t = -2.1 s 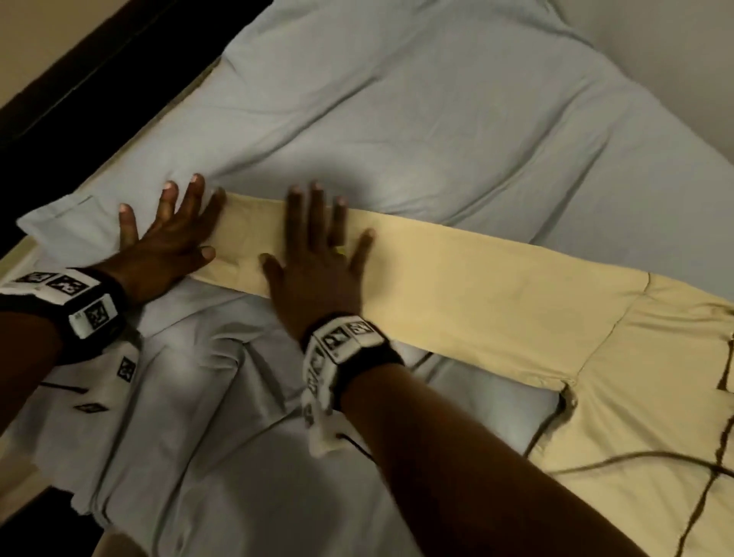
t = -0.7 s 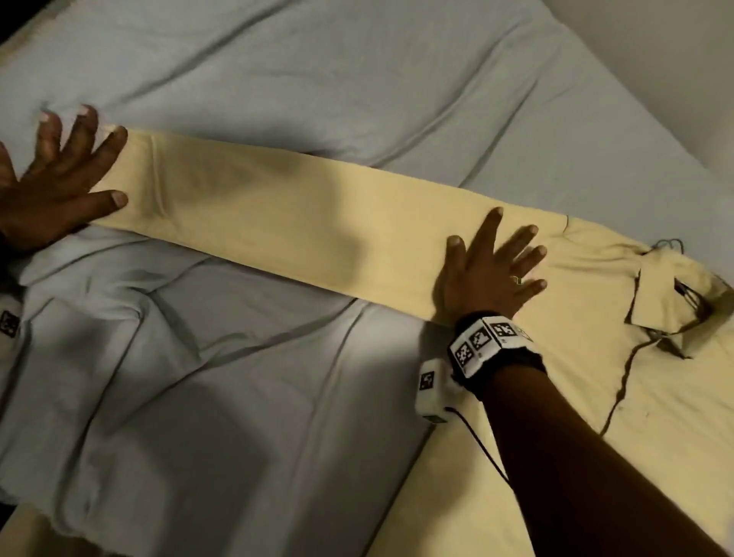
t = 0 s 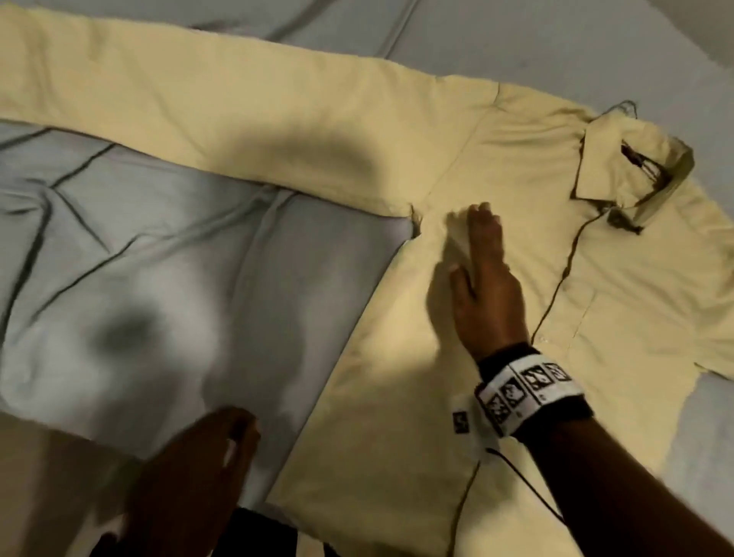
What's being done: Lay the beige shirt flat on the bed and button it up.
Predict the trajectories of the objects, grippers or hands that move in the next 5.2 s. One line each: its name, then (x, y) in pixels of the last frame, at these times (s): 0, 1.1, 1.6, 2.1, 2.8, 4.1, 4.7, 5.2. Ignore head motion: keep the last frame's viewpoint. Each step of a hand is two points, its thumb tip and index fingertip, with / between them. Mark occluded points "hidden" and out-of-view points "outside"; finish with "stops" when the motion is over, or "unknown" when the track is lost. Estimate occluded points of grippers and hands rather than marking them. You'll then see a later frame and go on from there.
beige shirt: (528, 333) (520, 361) (516, 391) (507, 381) (511, 388) (500, 339) stops
left hand: (258, 406)/(260, 429) (257, 492)/(251, 507) (271, 517)/(264, 528) (256, 504)/(258, 516) (284, 528)/(284, 516) (495, 491)/(521, 444) (492, 462)/(522, 403) (546, 448)/(545, 391)
right hand: (458, 264)/(472, 210) outside/(280, 497) (376, 480)/(384, 413) outside/(317, 541) outside/(368, 541) (572, 541)/(623, 548) (572, 495)/(625, 500) (598, 478)/(633, 479)

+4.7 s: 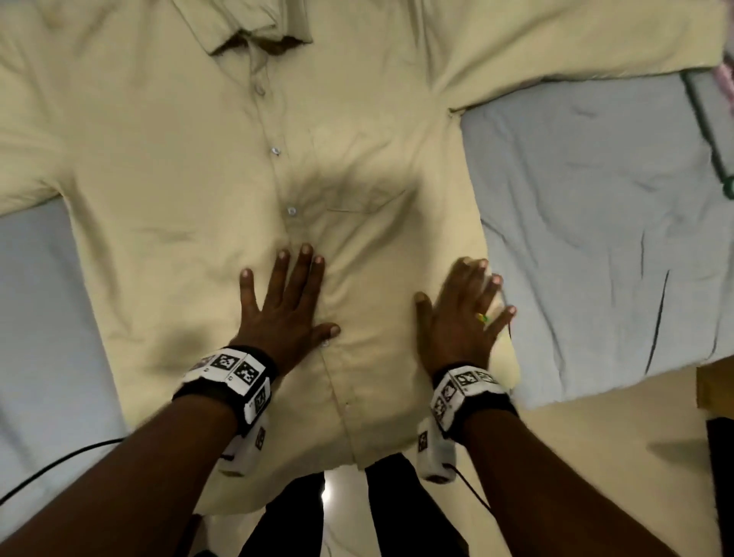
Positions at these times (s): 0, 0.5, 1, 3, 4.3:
left hand: (338, 322)/(316, 257) (336, 278)/(317, 232) (317, 195)/(310, 136) (428, 37)/outside (521, 62)/(499, 29)
right hand: (424, 297)/(470, 266) (439, 266)/(479, 245) (414, 195)/(442, 150) (599, 13)/outside outside

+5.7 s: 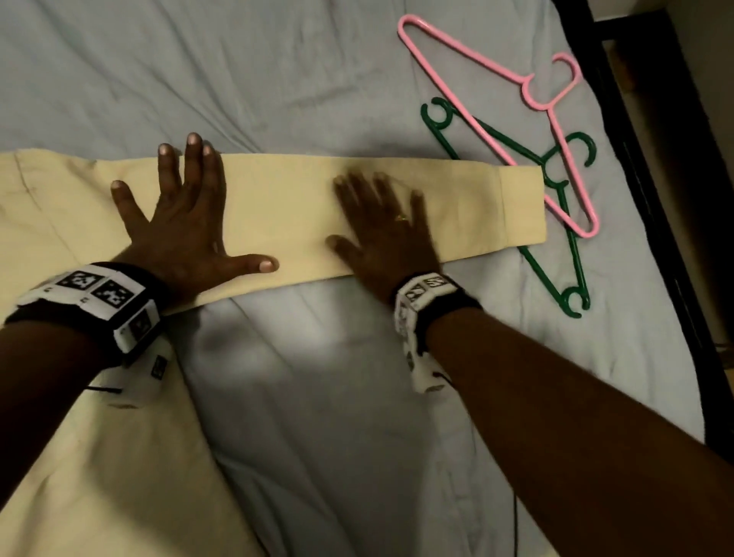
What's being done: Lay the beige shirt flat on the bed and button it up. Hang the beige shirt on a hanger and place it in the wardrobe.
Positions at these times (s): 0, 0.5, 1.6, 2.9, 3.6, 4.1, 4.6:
beige shirt: (92, 425) (92, 425) (92, 425) (127, 387) outside hidden hidden
left hand: (278, 265)/(215, 152) (279, 255)/(213, 153) outside outside unknown
right hand: (333, 241)/(344, 187) (280, 249)/(276, 194) (68, 285)/(61, 218) outside unknown

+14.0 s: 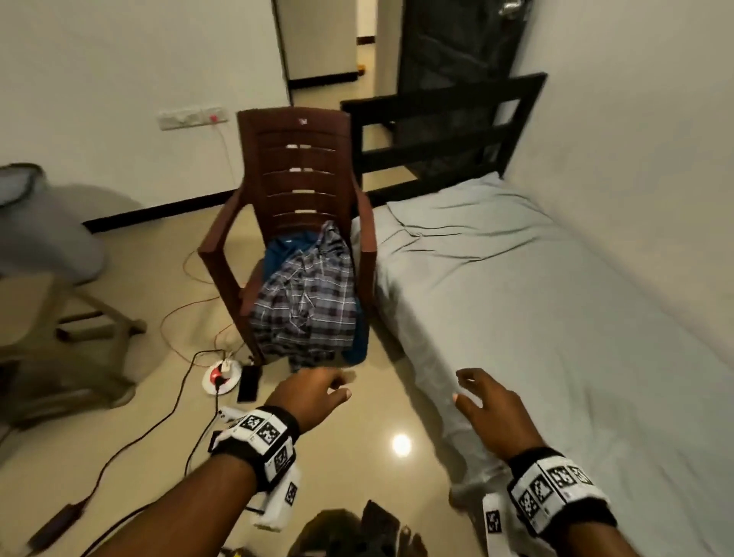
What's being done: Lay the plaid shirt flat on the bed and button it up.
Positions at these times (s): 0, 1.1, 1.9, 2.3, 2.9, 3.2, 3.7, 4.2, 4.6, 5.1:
plaid shirt: (307, 301) (305, 250) (300, 204) (327, 130) (509, 163) (620, 158) (683, 118) outside outside outside
left hand: (351, 390)/(348, 382) (275, 240)/(269, 217) (288, 201)/(289, 201) (342, 154)/(350, 155) (463, 205)/(474, 213) (601, 159)/(599, 169) (701, 147)/(680, 145) outside (729, 212)/outside outside
right hand: (456, 397)/(456, 376) (322, 224)/(325, 227) (334, 194)/(323, 187) (333, 141)/(330, 135) (543, 164)/(548, 156) (714, 200)/(729, 212) outside outside outside outside

